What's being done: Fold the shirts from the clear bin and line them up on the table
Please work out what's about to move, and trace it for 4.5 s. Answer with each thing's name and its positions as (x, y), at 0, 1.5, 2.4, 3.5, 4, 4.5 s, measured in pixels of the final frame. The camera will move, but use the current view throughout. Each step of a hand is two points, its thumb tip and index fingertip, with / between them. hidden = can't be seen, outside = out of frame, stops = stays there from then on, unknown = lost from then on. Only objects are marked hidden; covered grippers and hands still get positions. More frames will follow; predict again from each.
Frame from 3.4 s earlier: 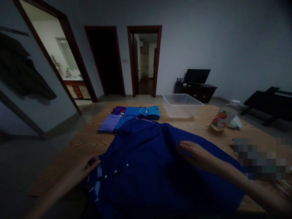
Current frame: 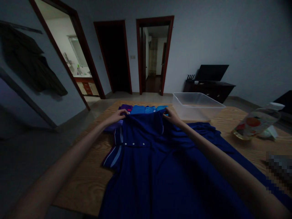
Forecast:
royal blue polo shirt: (176, 167) (180, 171) (182, 176) (181, 183) (182, 181) (183, 175)
left hand: (127, 118)/(129, 117) (131, 123)/(133, 123) (127, 138)/(125, 137) outside outside/(112, 209) (111, 188)/(115, 182)
right hand: (163, 115)/(161, 115) (154, 116)/(153, 117) (168, 143)/(164, 137) unknown

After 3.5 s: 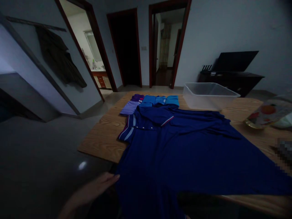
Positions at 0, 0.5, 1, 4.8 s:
royal blue polo shirt: (185, 152) (186, 152) (187, 143) (170, 150)
left hand: (119, 176)/(118, 187) (126, 180)/(131, 164) (131, 149)/(133, 148) unknown

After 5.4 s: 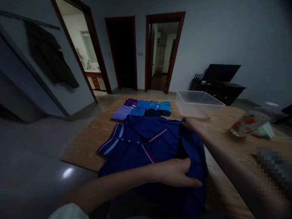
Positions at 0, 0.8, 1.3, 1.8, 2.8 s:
royal blue polo shirt: (155, 152) (144, 160) (143, 159) (142, 161) (145, 155)
right hand: (182, 122)/(185, 124) (140, 102)/(140, 105) (134, 115)/(133, 116) (126, 126)/(121, 125) (147, 123)/(143, 122)

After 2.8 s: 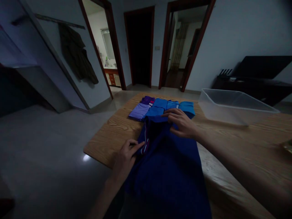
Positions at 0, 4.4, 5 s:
royal blue polo shirt: (169, 164) outside (276, 152)
left hand: (132, 152)/(144, 142) (227, 48)/(254, 72) unknown

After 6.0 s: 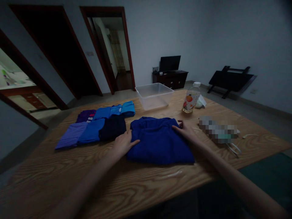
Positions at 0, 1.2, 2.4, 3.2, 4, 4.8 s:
royal blue polo shirt: (159, 141) (157, 139) (155, 138) (157, 136) (154, 136) (150, 137)
left hand: (138, 138)/(132, 133) (137, 135)/(135, 128) (135, 141)/(131, 147) (152, 132)/(149, 123) (158, 161)/(156, 140) (174, 146)/(173, 142)
right hand: (173, 126)/(176, 122) (156, 140)/(149, 133) (141, 120)/(139, 116) (164, 129)/(162, 121) (184, 152)/(174, 147) (168, 123)/(170, 123)

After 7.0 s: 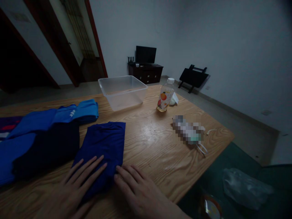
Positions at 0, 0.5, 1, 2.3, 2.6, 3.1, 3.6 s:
royal blue polo shirt: (101, 153) (98, 157) outside (109, 182) (106, 176) (85, 135) (75, 138)
right hand: (123, 199)/(114, 176) (112, 184)/(113, 181) outside/(121, 218) (114, 196)/(109, 168) (115, 200)/(107, 168) (84, 151)/(89, 127) (69, 147)/(79, 128)

